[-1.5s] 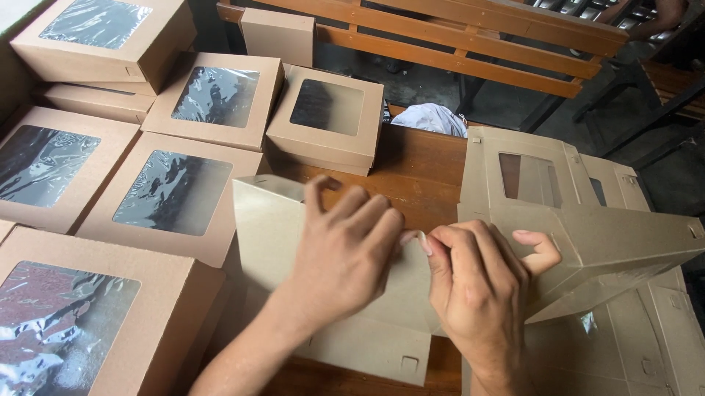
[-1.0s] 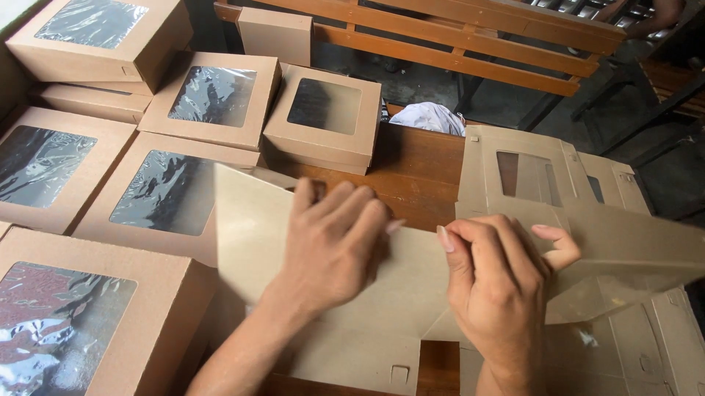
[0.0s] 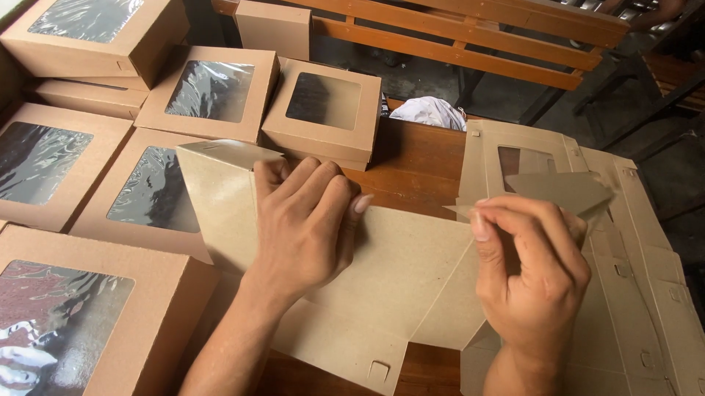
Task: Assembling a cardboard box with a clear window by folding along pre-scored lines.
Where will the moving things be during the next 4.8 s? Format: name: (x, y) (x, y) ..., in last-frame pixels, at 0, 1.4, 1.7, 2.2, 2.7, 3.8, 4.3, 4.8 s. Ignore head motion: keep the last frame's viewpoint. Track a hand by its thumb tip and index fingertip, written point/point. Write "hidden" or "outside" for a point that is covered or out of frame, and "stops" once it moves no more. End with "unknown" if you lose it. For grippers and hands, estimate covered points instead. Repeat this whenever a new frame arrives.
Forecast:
unfolded cardboard box blank with clear window: (449, 286) (438, 287) (432, 283) (428, 277) (430, 254) (437, 261) (436, 261) (423, 239)
left hand: (360, 190)/(342, 209) (388, 210)/(360, 207) (384, 202)/(354, 201) (373, 192)/(339, 195) (371, 182)/(338, 192) (378, 187)/(344, 196) (381, 189)/(345, 196) (361, 171)/(332, 187)
right hand: (481, 214)/(478, 218) (487, 237)/(487, 259) (470, 239)/(480, 246) (483, 234)/(487, 241) (483, 212)/(484, 217) (475, 213)/(472, 230) (463, 217)/(466, 236) (458, 215)/(460, 209)

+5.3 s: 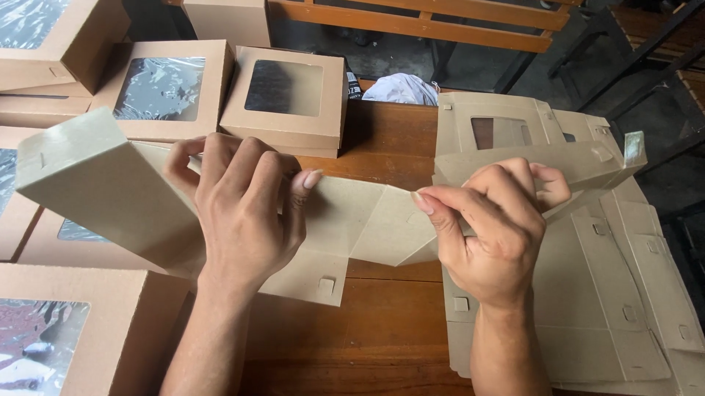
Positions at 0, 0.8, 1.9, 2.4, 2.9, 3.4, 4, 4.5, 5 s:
unfolded cardboard box blank with clear window: (391, 223) (385, 228) (372, 244) (326, 273) (316, 243) (312, 242) (290, 230) (270, 216) (274, 211)
left hand: (307, 161)/(282, 185) (283, 163)/(258, 179) (370, 219)/(377, 164) (357, 200)/(349, 211) (365, 199)/(352, 222) (372, 199)/(360, 204) (361, 199)/(341, 219) (361, 182)/(338, 197) (333, 165)/(328, 193)
right hand: (419, 193)/(424, 196) (468, 185)/(462, 142) (423, 211)/(426, 207) (410, 220)/(416, 217) (397, 217)/(413, 227) (410, 197)/(413, 228) (394, 214)/(396, 230) (414, 215)/(425, 225) (410, 225)/(447, 238)

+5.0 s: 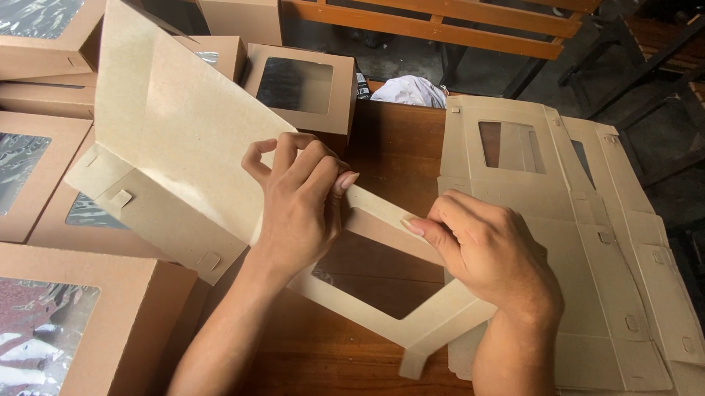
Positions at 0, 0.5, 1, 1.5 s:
unfolded cardboard box blank with clear window: (281, 204) (273, 197) (267, 210) (273, 190)
left hand: (341, 160)/(335, 188) (338, 155)/(343, 159) (366, 176)/(364, 171) (319, 152)/(318, 154)
right hand: (414, 223)/(450, 237) (436, 227)/(466, 244) (436, 230)/(448, 236) (490, 216)/(494, 186)

